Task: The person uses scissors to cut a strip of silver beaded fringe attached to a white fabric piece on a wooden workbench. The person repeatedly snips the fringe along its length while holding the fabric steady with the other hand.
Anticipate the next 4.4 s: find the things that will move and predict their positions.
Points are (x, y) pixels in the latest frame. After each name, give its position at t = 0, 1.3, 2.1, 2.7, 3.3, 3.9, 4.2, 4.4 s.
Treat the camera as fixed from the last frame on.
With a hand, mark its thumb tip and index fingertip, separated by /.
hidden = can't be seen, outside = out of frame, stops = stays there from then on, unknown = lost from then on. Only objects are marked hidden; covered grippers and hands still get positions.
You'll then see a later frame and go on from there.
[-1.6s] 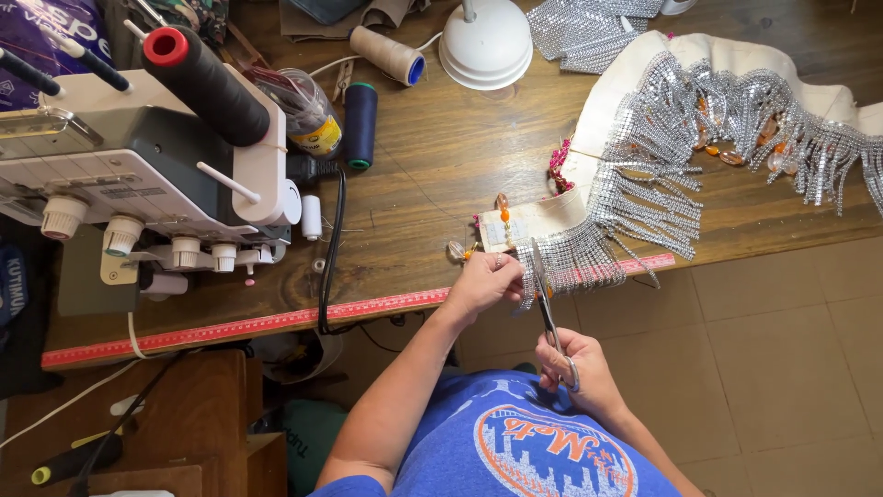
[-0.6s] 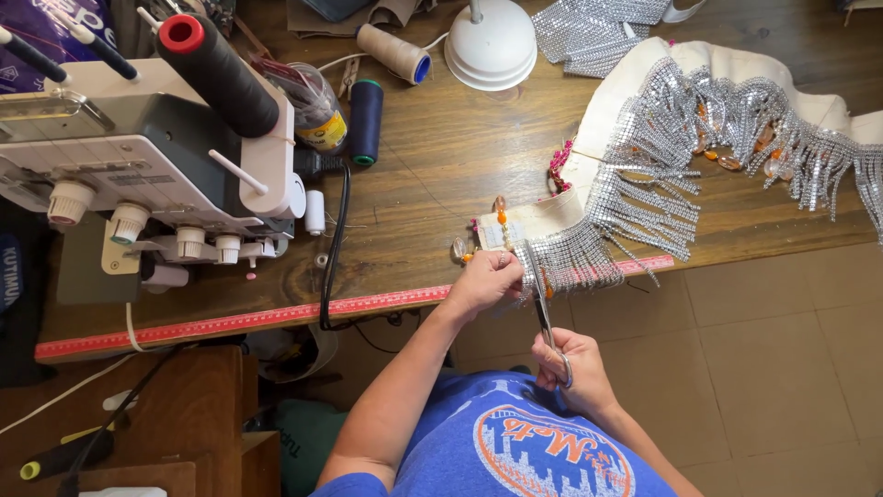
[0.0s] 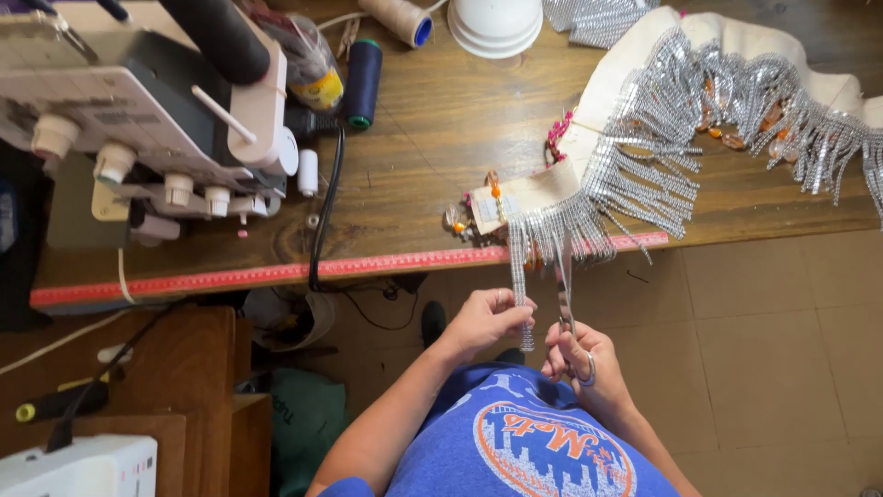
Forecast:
metal scissors: (567, 306) (542, 390) (546, 389) (545, 376) (546, 355) (547, 336) (548, 330) (550, 319)
white fabric band with silver beaded fringe: (660, 86) (655, 123) (654, 122) (660, 119) (652, 110) (654, 104) stops
left hand: (533, 310)/(533, 311) (530, 342)/(530, 346) (535, 342)/(533, 347) (537, 350)/(533, 352) (543, 350)/(537, 348) (547, 363)/(542, 361) stops
right hand: (562, 334)/(550, 344) (534, 428)/(531, 423) (533, 423)/(541, 431) (534, 404)/(536, 410) (533, 377)/(535, 388) (532, 357)/(532, 361) (531, 356)/(534, 358) (534, 340)/(535, 342)

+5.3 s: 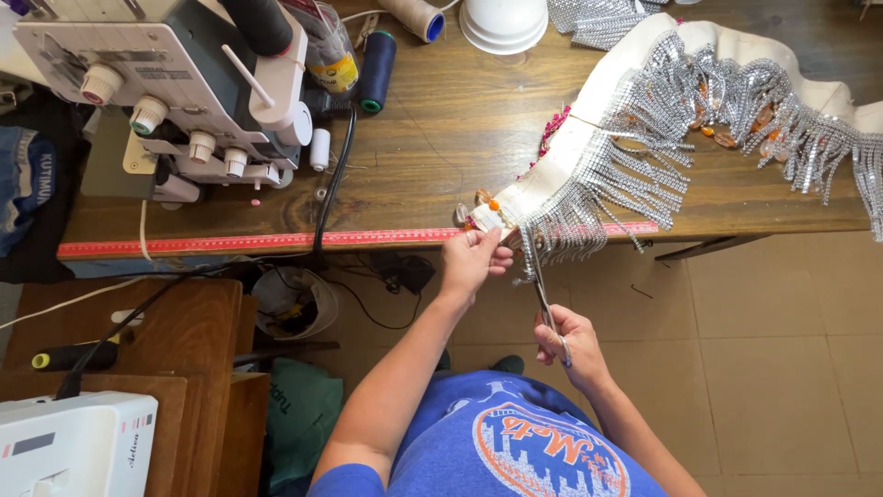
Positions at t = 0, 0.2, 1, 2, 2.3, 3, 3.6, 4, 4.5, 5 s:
metal scissors: (544, 301) (542, 296) (537, 295) (538, 289) (539, 291) (584, 367) (606, 376) (591, 375) (586, 379) (579, 382)
white fabric band with silver beaded fringe: (648, 94) (649, 92) (653, 83) (651, 83) (654, 87) (652, 117) (656, 108) (658, 110) (654, 117) (652, 119)
left hand: (497, 228)/(498, 243) (492, 214)/(487, 222) (523, 258)/(521, 260) (524, 263)/(523, 266) (523, 261)/(525, 264) (535, 305)/(536, 305) (511, 271)/(497, 258) (536, 297)/(536, 301) (544, 300)/(544, 307) (540, 304)/(539, 312)
right hand: (531, 326)/(536, 333) (528, 319)/(533, 325) (519, 320)/(528, 320) (524, 316)/(531, 321) (524, 315)/(531, 321) (579, 403)/(581, 406) (594, 405)/(604, 419) (585, 405)/(596, 416) (584, 416)/(594, 423) (576, 423)/(592, 429)

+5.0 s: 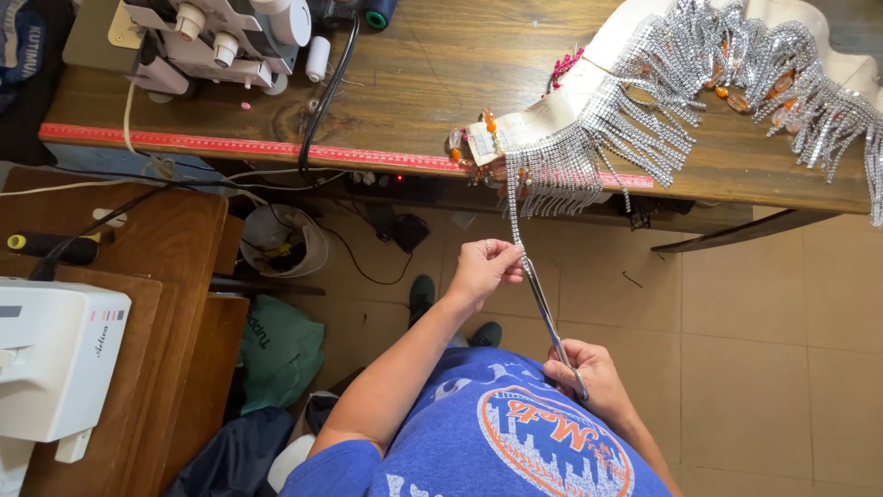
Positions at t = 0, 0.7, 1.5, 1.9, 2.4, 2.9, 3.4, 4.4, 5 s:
metal scissors: (550, 327) (554, 340) (555, 332) (555, 335) (549, 330) (536, 306) (533, 300) (527, 274) (526, 257)
left hand: (523, 247)/(521, 256) (529, 285)/(531, 288) (529, 276)/(532, 280) (531, 279)/(532, 284) (528, 280)/(527, 286) (523, 286)/(524, 287) stops
right hand: (540, 365)/(556, 374) (529, 372)/(560, 379) (531, 367)/(568, 366) (543, 366)/(551, 369) (532, 367)/(552, 373) (532, 342)/(530, 339) (525, 329)/(525, 335) (519, 299)/(522, 292) (513, 280)/(514, 286)

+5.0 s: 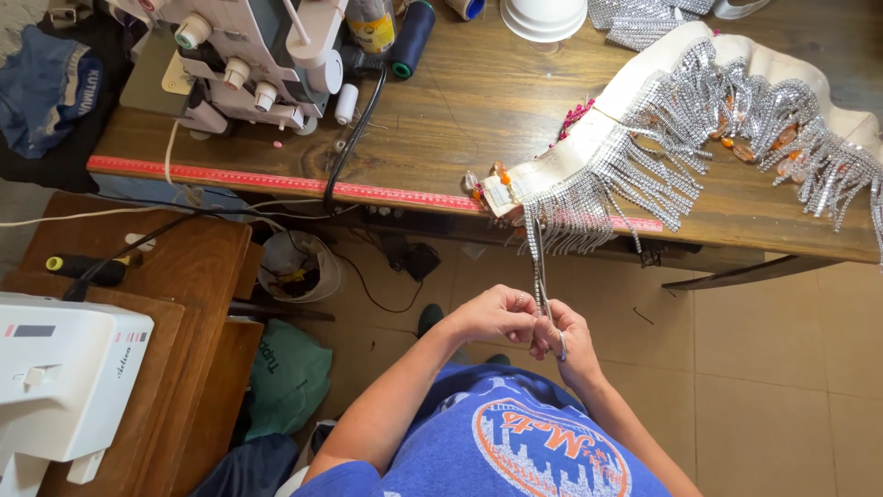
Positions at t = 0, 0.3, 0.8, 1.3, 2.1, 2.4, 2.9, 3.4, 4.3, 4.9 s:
metal scissors: (544, 293) (545, 292) (548, 290) (547, 285) (551, 276) (554, 280) (555, 288) stops
left hand: (538, 325)/(539, 328) (533, 326)/(536, 330) (535, 328)/(535, 333) (528, 329)/(529, 333) (532, 330)/(533, 336) (536, 239)/(533, 232) (532, 239)/(537, 241) (536, 240)/(538, 244) stops
right hand: (530, 314)/(530, 321) (532, 316)/(533, 322) (534, 313)/(536, 323) (528, 311)/(536, 319) (539, 301)/(542, 311) (543, 306)/(547, 314) (541, 316)/(547, 318) (541, 311)/(544, 318) (543, 314)/(545, 318) (540, 322)/(550, 325)

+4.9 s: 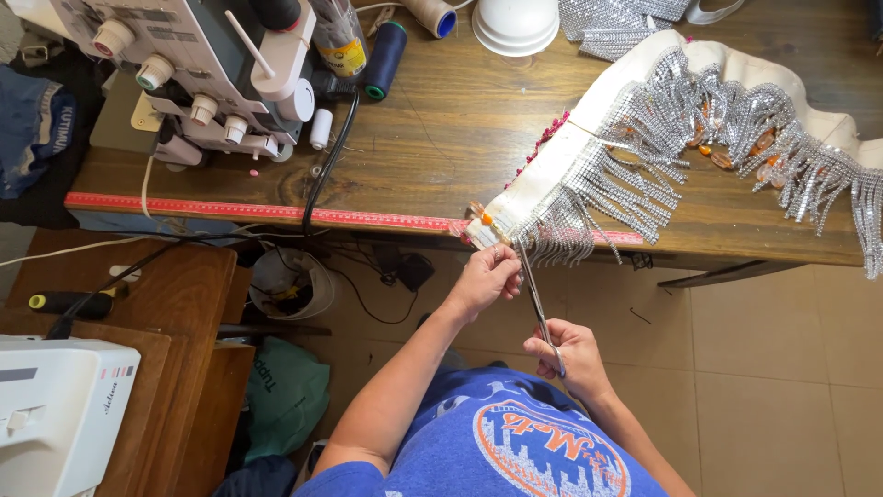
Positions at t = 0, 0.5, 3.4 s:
white fabric band with silver beaded fringe: (647, 113) (652, 113) (667, 100)
left hand: (519, 262)/(519, 269) (518, 265)/(517, 272) (560, 189)/(526, 169)
right hand: (523, 343)/(533, 344) (528, 347)/(536, 351) outside

